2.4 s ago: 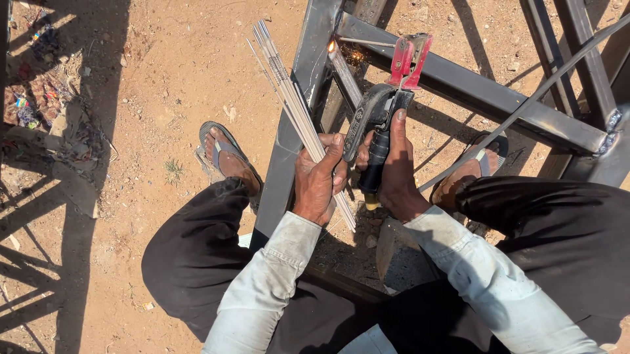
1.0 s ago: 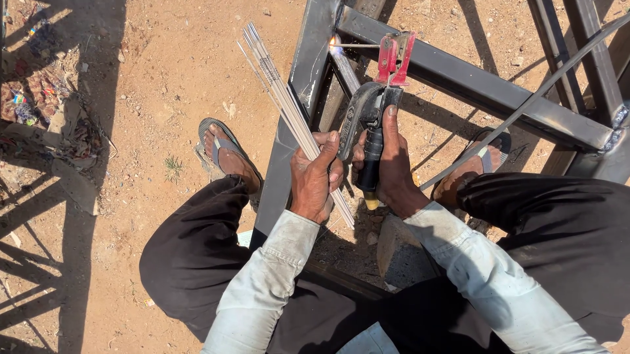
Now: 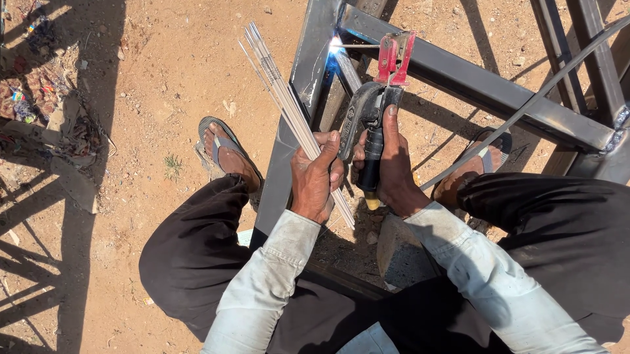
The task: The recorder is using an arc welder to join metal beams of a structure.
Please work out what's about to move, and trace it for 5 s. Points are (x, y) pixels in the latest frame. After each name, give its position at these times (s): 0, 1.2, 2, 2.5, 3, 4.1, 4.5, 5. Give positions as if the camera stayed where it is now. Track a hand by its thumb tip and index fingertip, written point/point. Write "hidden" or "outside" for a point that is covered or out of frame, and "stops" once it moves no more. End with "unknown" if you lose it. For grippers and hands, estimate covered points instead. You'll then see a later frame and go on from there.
red and black welding electrode holder: (382, 108) (443, 89) outside hidden hidden outside outside outside
bundle of welding rods: (296, 126) (247, 104) outside hidden outside outside (221, 334) (287, 319)
left hand: (335, 136)/(335, 141) (281, 116)/(305, 125) outside unknown
right hand: (399, 111)/(365, 141) (458, 105)/(408, 131) unknown

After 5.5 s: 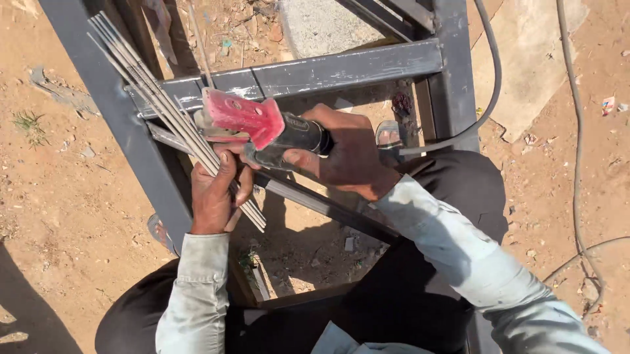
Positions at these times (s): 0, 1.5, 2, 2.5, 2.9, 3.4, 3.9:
red and black welding electrode holder: (271, 133) (352, 115) (401, 163) (428, 147) (459, 103) (469, 92) (475, 96)
bundle of welding rods: (182, 126) hidden hidden outside outside (66, 239) (266, 243)
right hand: (285, 159)/(300, 128) (373, 143)/(368, 129) (426, 191)/(403, 153) (451, 181)/(424, 135) (462, 147)/(438, 105) (475, 121)/(465, 84) (512, 118)/(472, 91)

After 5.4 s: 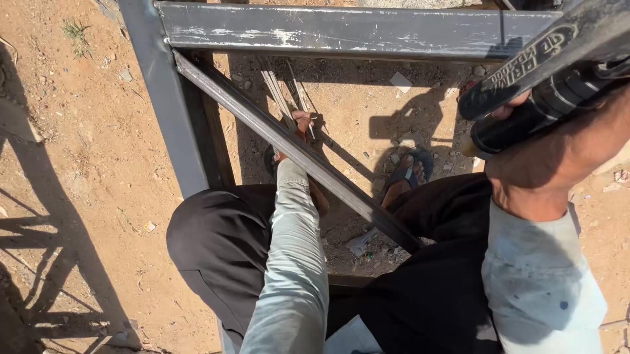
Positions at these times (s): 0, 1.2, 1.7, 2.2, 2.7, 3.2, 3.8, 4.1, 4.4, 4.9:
red and black welding electrode holder: (556, 79) (534, 120) outside outside (508, 134) outside (531, 87) (534, 81) (539, 72) (535, 74)
bundle of welding rods: (287, 113) (305, 211) (333, 81) (364, 75) (387, 136) (466, 116) (428, 129) (440, 126) (448, 121) (451, 121)
left hand: (307, 115)/(305, 116) (325, 214)/(326, 214) (364, 125)/(362, 135) (381, 127)/(391, 139) (403, 131)/(412, 143) (493, 128)/(498, 150) (447, 125)/(456, 135) (464, 121)/(468, 132) (474, 114)/(478, 119) (475, 115)/(476, 127)
right hand: (572, 108)/(532, 95) (606, 98)/(539, 92) outside/(582, 80) (598, 219)/outside (495, 169)/(547, 157) outside/(595, 120) (522, 123)/(560, 119) (528, 119)/(561, 118) (533, 110)/(561, 110) (530, 113)/(562, 112)

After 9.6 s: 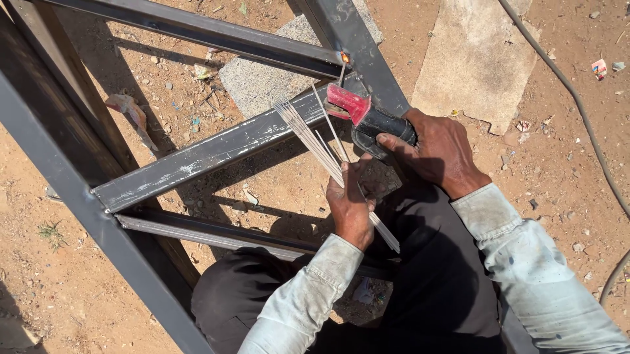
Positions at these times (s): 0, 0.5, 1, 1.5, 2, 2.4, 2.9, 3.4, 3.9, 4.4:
red and black welding electrode holder: (369, 118) (369, 114) (372, 109) (378, 104) (360, 113) (367, 112) (369, 112) (365, 116) (369, 112) (370, 112)
left hand: (344, 161)/(358, 161) (343, 159)/(356, 160) (341, 159)/(352, 159) (333, 167)/(348, 169) (335, 166)/(346, 170) (345, 159)/(355, 162) stops
right hand: (379, 142)/(404, 129) (378, 137)/(405, 128) (381, 135)/(406, 129) (381, 138)/(407, 128) (366, 143)/(397, 126) (377, 134)/(405, 124) (379, 135)/(408, 127) (374, 141)/(404, 130) (380, 136)/(409, 128) (381, 135)/(410, 128)

